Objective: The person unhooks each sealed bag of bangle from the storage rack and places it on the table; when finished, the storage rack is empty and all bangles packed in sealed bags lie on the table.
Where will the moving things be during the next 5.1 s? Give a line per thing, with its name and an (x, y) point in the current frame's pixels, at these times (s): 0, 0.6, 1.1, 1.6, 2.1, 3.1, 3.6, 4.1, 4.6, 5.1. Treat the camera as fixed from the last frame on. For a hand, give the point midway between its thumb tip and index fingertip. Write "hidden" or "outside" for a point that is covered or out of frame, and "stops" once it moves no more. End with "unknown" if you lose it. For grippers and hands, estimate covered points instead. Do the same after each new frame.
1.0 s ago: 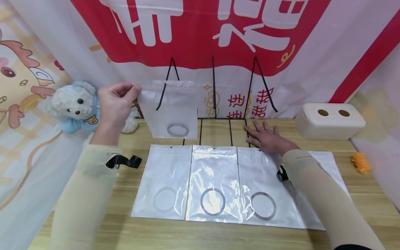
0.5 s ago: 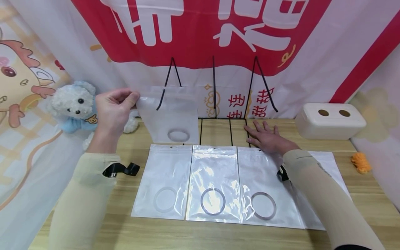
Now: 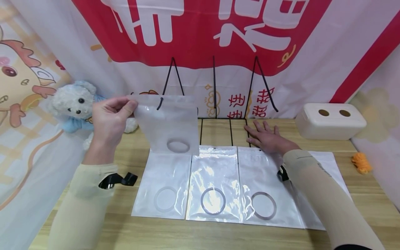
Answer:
sealed bag with bangle: (169, 126) (168, 133) (165, 134) (151, 140) (120, 155) (91, 175) (110, 176) (115, 178) (119, 178) (119, 178)
left hand: (135, 100) (131, 107) (126, 110) (109, 116) (76, 131) (55, 146) (85, 143) (94, 146) (101, 147) (104, 148)

